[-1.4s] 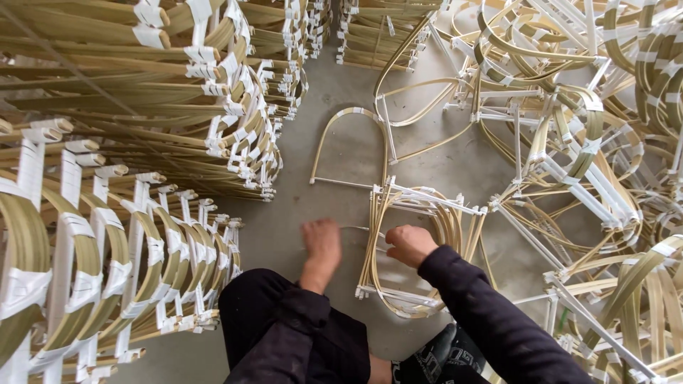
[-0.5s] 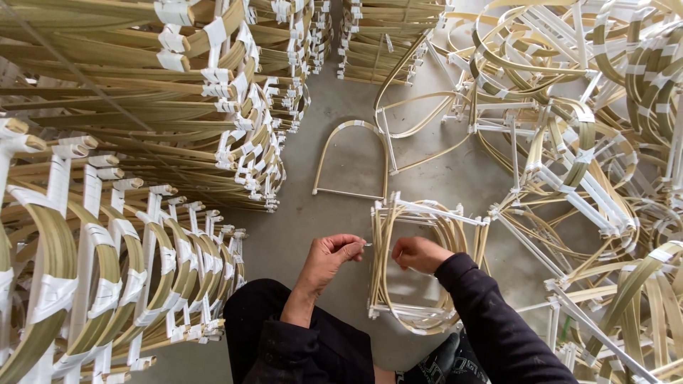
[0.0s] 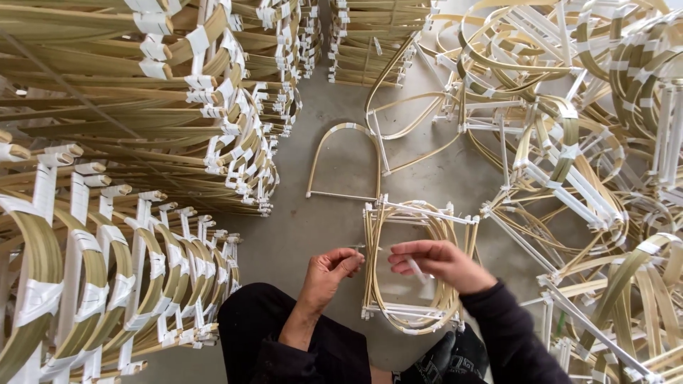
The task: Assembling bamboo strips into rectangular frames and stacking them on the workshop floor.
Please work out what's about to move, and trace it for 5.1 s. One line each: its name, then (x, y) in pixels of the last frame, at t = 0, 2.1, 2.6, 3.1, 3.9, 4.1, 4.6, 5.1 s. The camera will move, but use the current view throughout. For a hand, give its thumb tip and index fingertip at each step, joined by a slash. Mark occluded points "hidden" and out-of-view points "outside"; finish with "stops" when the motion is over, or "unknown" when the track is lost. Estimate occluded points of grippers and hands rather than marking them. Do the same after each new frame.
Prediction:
small bunch of arched bamboo frames: hidden hidden (522, 186) (526, 170) (508, 164) (486, 172) (473, 163) (343, 131)
second bunch of arched bamboo frames: hidden hidden hidden hidden hidden hidden (521, 192) outside
thin white tying strip: (384, 254) (382, 258) (381, 257) (401, 261) (411, 263) stops
left hand: (359, 261)/(363, 259) (330, 242)/(336, 238) (328, 244)/(334, 239) (377, 265)/(373, 249) (453, 234)/(432, 174) (491, 284)/(482, 217) (489, 273)/(485, 258) (373, 242)/(373, 231)
right hand: (411, 261)/(392, 252) outside (530, 185)/(553, 183) (570, 191)/(579, 189) (568, 209)/(559, 209) (537, 218)/(526, 218) (501, 248)/(503, 199) outside

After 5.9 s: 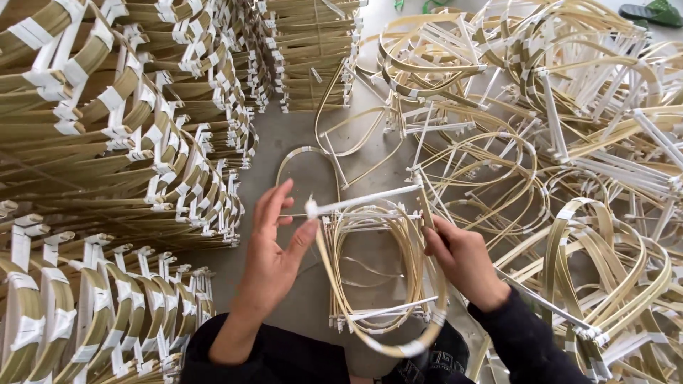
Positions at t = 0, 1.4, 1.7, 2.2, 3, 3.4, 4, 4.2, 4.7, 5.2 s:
stack of arched bamboo frames: (379, 267) (379, 267) (379, 267) (379, 267) (373, 250) (373, 262) stops
small bunch of arched bamboo frames: (379, 267) (384, 263) (387, 270) (379, 255) (375, 245) (379, 245) hidden hidden hidden hidden
thin white tying strip: (365, 268) (365, 268) (365, 268) (365, 268) (365, 268) (365, 268) (337, 249) (336, 248) (338, 251) (336, 258)
left hand: (320, 227)/(293, 181) (322, 281)/(311, 259) (321, 272)/(311, 250) (337, 268)/(322, 239) (323, 248)/(321, 234) (315, 244)/(316, 232) (329, 251)/(327, 247) (329, 252)/(330, 252) (331, 251)/(333, 247) (326, 272)/(329, 268)
right hand: (426, 233)/(421, 220) (434, 274)/(448, 255) (436, 275)/(451, 252) (427, 256)/(432, 232) (436, 226)/(418, 222) (435, 222)/(427, 211) (368, 274)/(363, 265) (379, 275)/(377, 263) (374, 272)/(379, 271) (350, 259)/(336, 259)

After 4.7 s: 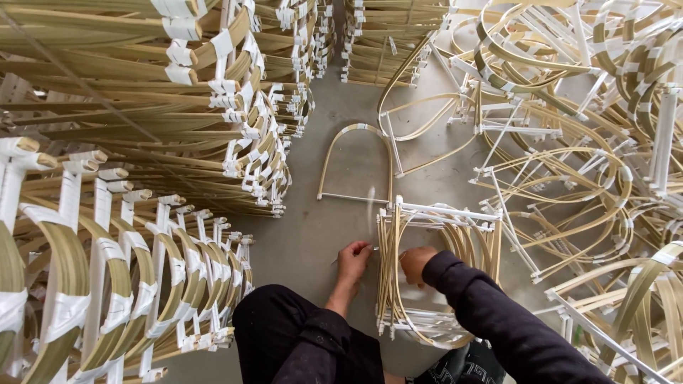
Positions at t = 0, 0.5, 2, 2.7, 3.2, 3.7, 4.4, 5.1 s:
thin white tying strip: (379, 249) (389, 259) (405, 266) (392, 264) (384, 269) (385, 262) (390, 260) (385, 265)
left hand: (370, 247)/(372, 242) (369, 269)/(371, 265) (412, 278)/(417, 275) (407, 285)/(420, 273) (379, 264)/(389, 261) (365, 251)/(367, 258) (414, 267)/(419, 270) (399, 271)/(398, 269)
right hand: (416, 282)/(421, 282) (422, 270)/(402, 264) (441, 264)/(437, 247) (418, 276)/(411, 276) (429, 252)/(425, 256) (428, 249)/(428, 257) (402, 269)/(406, 268) (411, 266)/(409, 263)

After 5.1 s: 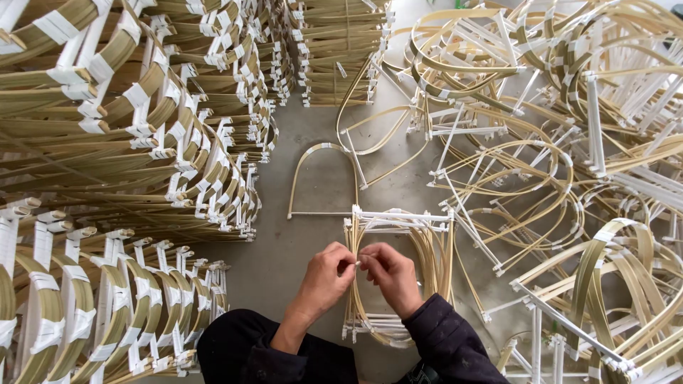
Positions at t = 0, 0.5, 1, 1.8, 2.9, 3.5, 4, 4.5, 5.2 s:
thin white tying strip: (357, 262) (356, 262) (356, 265) (341, 251) hidden hidden hidden hidden hidden
thin white tying strip: hidden hidden hidden (426, 272) (466, 257) (484, 252) (475, 271) (480, 256) (477, 250)
left hand: (354, 265)/(353, 263) (351, 263)/(356, 259) (355, 268)/(349, 266) (398, 268)/(402, 260) (445, 257)/(430, 265) (478, 277)/(484, 274) (475, 276)/(469, 275) (487, 268)/(494, 263) (454, 241)/(463, 258)
right hand: (365, 258)/(363, 256) (361, 265)/(361, 266) (365, 264)/(359, 259) (450, 277)/(449, 275) (486, 257)/(480, 252) (498, 262)/(493, 240) (490, 250)/(485, 239) (468, 258)/(470, 261) (491, 242)/(482, 246)

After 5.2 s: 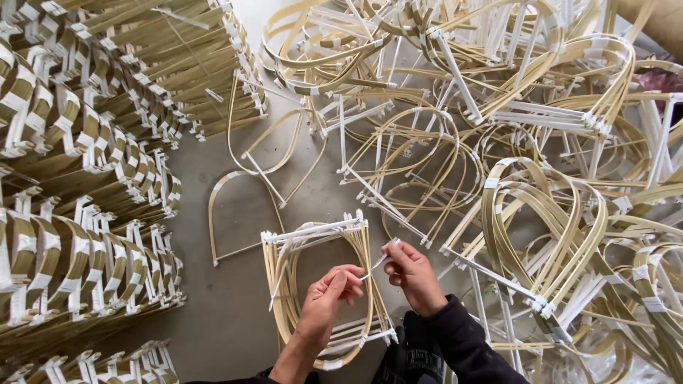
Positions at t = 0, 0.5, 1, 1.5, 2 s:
thin white tying strip: (376, 265) (369, 269) (382, 255) (386, 253) (379, 264)
left hand: (343, 271)/(359, 284) (347, 271)/(350, 296) (380, 257)/(382, 266) (385, 270)/(379, 249) (375, 268)/(373, 267)
right hand: (393, 246)/(386, 253) (373, 236)/(370, 245) (387, 257)/(379, 250) (382, 262)/(378, 262) (386, 260)/(382, 258)

